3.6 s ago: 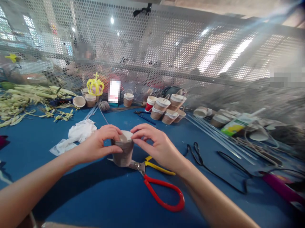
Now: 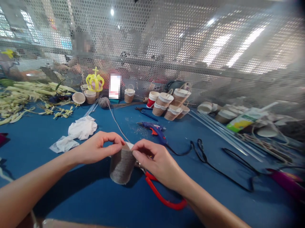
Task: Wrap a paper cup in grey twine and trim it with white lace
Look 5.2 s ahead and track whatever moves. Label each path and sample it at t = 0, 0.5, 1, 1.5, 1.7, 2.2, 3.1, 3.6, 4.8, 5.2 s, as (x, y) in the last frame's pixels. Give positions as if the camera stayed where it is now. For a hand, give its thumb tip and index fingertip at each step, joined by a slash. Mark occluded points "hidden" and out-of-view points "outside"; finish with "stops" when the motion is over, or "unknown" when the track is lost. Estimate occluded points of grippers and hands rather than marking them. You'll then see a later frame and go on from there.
twine-wrapped paper cup: (122, 164) (119, 165) (115, 171) (115, 171) (115, 173) (120, 151) (100, 125) (99, 120) (107, 132) (108, 133)
red and yellow scissors: (145, 171) (145, 171) (145, 171) (145, 171) (145, 171) (145, 171) (146, 170) (147, 159) (146, 142) (146, 143)
grey twine strand: (117, 125) (115, 125) (111, 125) (111, 125) (110, 125) (109, 120) (116, 127) (112, 123) (102, 107) (104, 107)
left hand: (121, 146)/(119, 153) (119, 147)/(118, 154) (117, 155)/(116, 160) (116, 150)/(115, 155) (118, 156)/(116, 160) (126, 159)/(122, 126) (108, 120)/(99, 112) (106, 117)/(94, 106) (115, 133)/(111, 114) (118, 136)/(112, 116)
right hand: (134, 151)/(133, 155) (131, 153)/(130, 158) (127, 158)/(124, 164) (126, 161)/(122, 152) (124, 157)/(123, 161) (135, 139)/(132, 143) (160, 188)/(148, 157) (162, 175)/(141, 167) (137, 161)/(145, 136) (136, 160)/(144, 134)

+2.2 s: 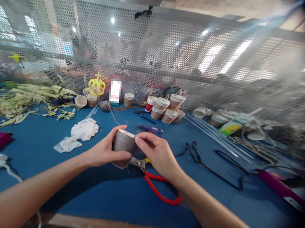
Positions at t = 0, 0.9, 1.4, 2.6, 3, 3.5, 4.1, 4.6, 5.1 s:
twine-wrapped paper cup: (124, 148) (105, 126) (105, 121) (113, 131) (114, 132) (116, 135) (118, 135) (118, 130) (124, 140)
red and yellow scissors: (143, 165) (146, 166) (147, 152) (146, 140) (146, 142) (146, 142) (148, 144) (143, 152) (145, 155)
grey twine strand: (115, 120) (119, 128) (116, 124) (109, 109) (111, 110) (112, 112) (112, 112) (113, 114) (113, 117)
left hand: (129, 153)/(125, 127) (113, 121)/(104, 114) (112, 118)/(100, 109) (120, 132)/(115, 116) (123, 134)/(116, 118) (125, 138)/(119, 122) (126, 137)/(120, 123) (125, 140)/(116, 113) (131, 155)/(124, 121)
right hand: (137, 137)/(134, 140) (158, 181)/(147, 155) (159, 161)/(143, 160) (138, 157)/(145, 136) (137, 157)/(144, 134) (138, 156)/(143, 135) (138, 154)/(145, 139) (149, 162)/(145, 149) (135, 137)/(135, 143)

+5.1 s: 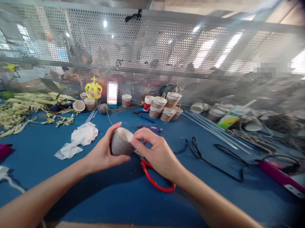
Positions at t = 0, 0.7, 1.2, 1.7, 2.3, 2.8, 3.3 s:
twine-wrapped paper cup: (122, 143) (124, 145) (123, 145) (122, 144) (114, 135) (110, 134) (120, 137)
red and yellow scissors: (142, 158) (142, 158) (142, 158) (142, 158) (147, 159) (184, 168) hidden
left hand: (130, 157)/(121, 124) (130, 156)/(122, 128) (129, 156)/(121, 126) (129, 153)/(120, 126) (118, 139)/(114, 122) (116, 135)/(111, 123) (126, 146)/(120, 130)
right hand: (132, 140)/(132, 146) (135, 138)/(133, 143) (132, 135)/(129, 140) (137, 134)/(135, 134) (172, 176)/(154, 155) (214, 182)/(183, 161) unknown

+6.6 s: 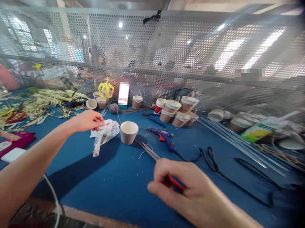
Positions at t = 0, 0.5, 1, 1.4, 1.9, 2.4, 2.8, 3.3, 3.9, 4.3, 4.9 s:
blue hot glue gun: (163, 135) (163, 135) (163, 135) (163, 135) (163, 135) (163, 135) (163, 135) (163, 135) (167, 134) (174, 131) (173, 129)
white lace ribbon: (105, 132) (105, 129) (112, 132) (133, 149) (142, 165) (120, 152) (117, 150) (114, 147) (118, 151) (117, 146) (126, 139)
grey twine strand: (119, 118) (119, 118) (119, 118) (119, 118) (119, 118) (119, 118) (122, 118) (129, 113) (128, 116) stops
left hand: (105, 125)/(103, 128) (107, 122)/(104, 126) (114, 119)/(108, 125) (108, 136)/(110, 129) (96, 130)/(103, 122) (147, 182)/(142, 187) (142, 178)/(140, 182) (140, 177)/(139, 181) (147, 180)/(143, 185) (147, 171)/(142, 177) (133, 134)/(129, 133)

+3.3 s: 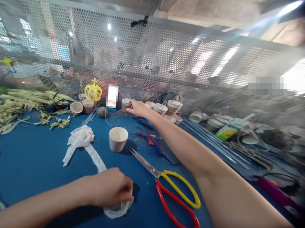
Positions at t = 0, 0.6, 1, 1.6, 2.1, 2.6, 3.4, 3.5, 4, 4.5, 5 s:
twine-wrapped paper cup: (118, 139) (118, 139) (118, 139) (118, 139) (120, 142) (129, 181) (130, 161) (130, 162) (140, 171) (132, 155) (132, 161)
blue hot glue gun: (153, 139) (155, 140) (162, 136) stops
white lace ribbon: (99, 162) (103, 167) (101, 163) (112, 152) (113, 150) (123, 175) (126, 162) (125, 164) (132, 164) (125, 158) (125, 162)
left hand: (129, 197)/(127, 201) (137, 200)/(132, 206) (136, 190)/(130, 198) (121, 146)/(117, 143) (120, 144)/(116, 147) (132, 168)/(124, 167) (131, 160)/(123, 161) (132, 160)/(124, 162) (133, 165)/(128, 161) (130, 156)/(122, 158) (132, 158)/(126, 158)
right hand: (129, 110)/(130, 107) (160, 149)/(161, 146) (161, 141)/(163, 140) (127, 145)/(129, 152) (128, 142)/(130, 145) (143, 163)/(144, 168) (149, 152)/(140, 142) (142, 157)/(134, 151) (148, 156)/(149, 160) (148, 143)/(145, 142) (136, 154)/(138, 159)

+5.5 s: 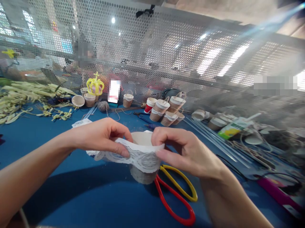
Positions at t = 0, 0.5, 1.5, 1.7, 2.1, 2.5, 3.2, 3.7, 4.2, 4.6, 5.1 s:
twine-wrapped paper cup: (144, 158) (151, 157) (145, 130) (147, 130) (148, 131) (147, 134) (133, 153) (133, 156) (131, 155) (119, 127) (120, 128)
white lace ribbon: (133, 155) (132, 161) (131, 143) (130, 139) (126, 138) (125, 141) (124, 151) (124, 149) (123, 150) (107, 137) (110, 139)
left hand: (130, 156)/(130, 151) (138, 162)/(139, 159) (132, 141)/(134, 133) (130, 136)/(129, 132) (131, 132)/(131, 125) (131, 135)/(131, 136) (133, 145)/(127, 146) (128, 147)/(128, 144) (128, 147)/(122, 147) (119, 128)/(115, 128) (121, 130)/(117, 128)
right hand: (154, 150)/(162, 154) (156, 166)/(162, 170) (149, 142)/(148, 148) (154, 144)/(152, 148) (155, 145)/(153, 149) (156, 149)/(155, 153) (147, 142)/(141, 133) (134, 141)/(137, 146) (133, 142)/(136, 145) (125, 128)/(123, 129) (129, 124)/(126, 126)

